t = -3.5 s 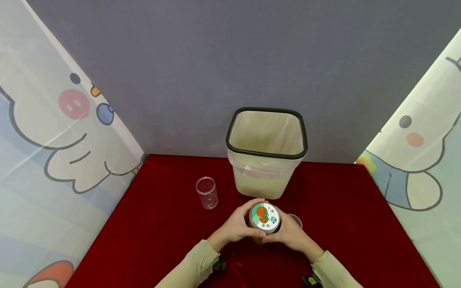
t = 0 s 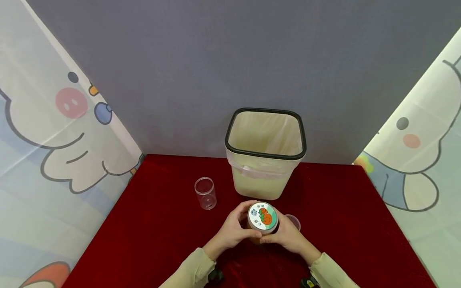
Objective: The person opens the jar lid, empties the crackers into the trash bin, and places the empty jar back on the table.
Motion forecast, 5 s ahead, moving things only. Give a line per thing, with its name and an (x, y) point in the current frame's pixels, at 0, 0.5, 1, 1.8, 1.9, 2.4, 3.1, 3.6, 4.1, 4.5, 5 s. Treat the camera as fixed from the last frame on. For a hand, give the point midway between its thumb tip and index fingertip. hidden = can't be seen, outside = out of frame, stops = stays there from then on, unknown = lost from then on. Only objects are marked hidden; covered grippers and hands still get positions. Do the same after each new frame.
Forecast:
white and green jar lid with orange fruit picture: (262, 216) (263, 216) (263, 216) (263, 216) (264, 216) (264, 214) (252, 208) (235, 204) (230, 210) (234, 218) (233, 222)
left hand: (260, 221) (258, 221) (259, 219) (263, 220) (263, 219) (264, 217) (250, 210) (232, 207) (228, 213) (233, 221) (233, 225)

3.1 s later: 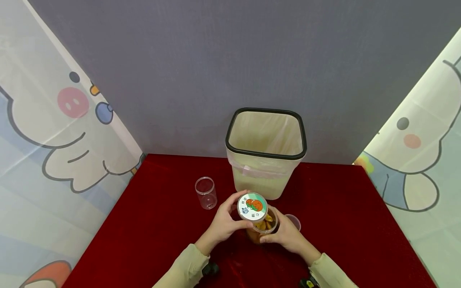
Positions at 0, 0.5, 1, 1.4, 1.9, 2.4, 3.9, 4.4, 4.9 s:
white and green jar lid with orange fruit picture: (252, 207) (235, 203) (230, 209) (235, 218) (234, 222) stops
left hand: (250, 210) (233, 206) (228, 213) (233, 221) (233, 225) (231, 228) (224, 183) (225, 155) (231, 140)

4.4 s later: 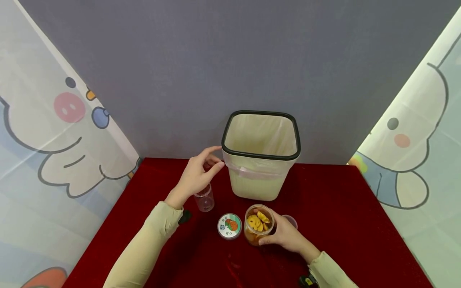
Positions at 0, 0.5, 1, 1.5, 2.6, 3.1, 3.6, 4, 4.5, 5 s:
wide clear plastic jar: (258, 225) (258, 225) (258, 225) (258, 225) (261, 224) (281, 212) (300, 197) (317, 180) (325, 161) (327, 142)
pile of yellow crackers: (258, 222) (258, 222) (258, 223) (258, 222) (261, 221) (281, 209) (300, 197) (316, 179) (324, 162) (326, 147)
left hand: (221, 157) (227, 142) (229, 137) stops
right hand: (257, 228) (258, 227) (257, 228) (257, 228) (260, 227) (282, 213) (301, 197) (318, 180) (327, 158) (330, 139)

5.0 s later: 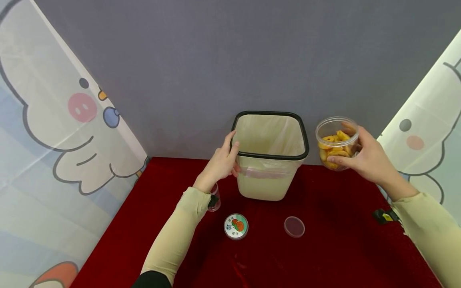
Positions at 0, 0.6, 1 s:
wide clear plastic jar: (336, 143) (331, 128) (323, 122)
pile of yellow crackers: (336, 148) (331, 133) (325, 127)
right hand: (340, 141) (334, 126) (326, 122)

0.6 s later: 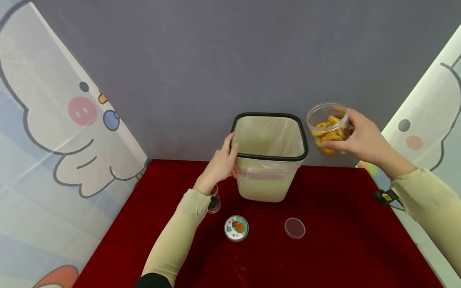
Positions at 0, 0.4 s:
wide clear plastic jar: (329, 129) (321, 123)

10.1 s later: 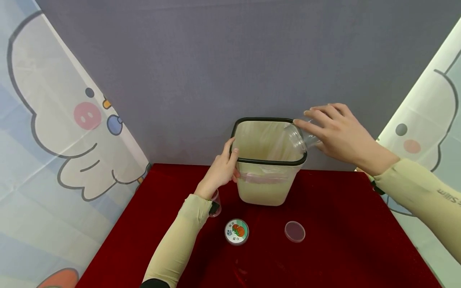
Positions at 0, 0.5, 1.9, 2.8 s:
wide clear plastic jar: (305, 136) (318, 139) (322, 175) (309, 193)
right hand: (312, 130) (324, 139) (326, 176) (313, 194)

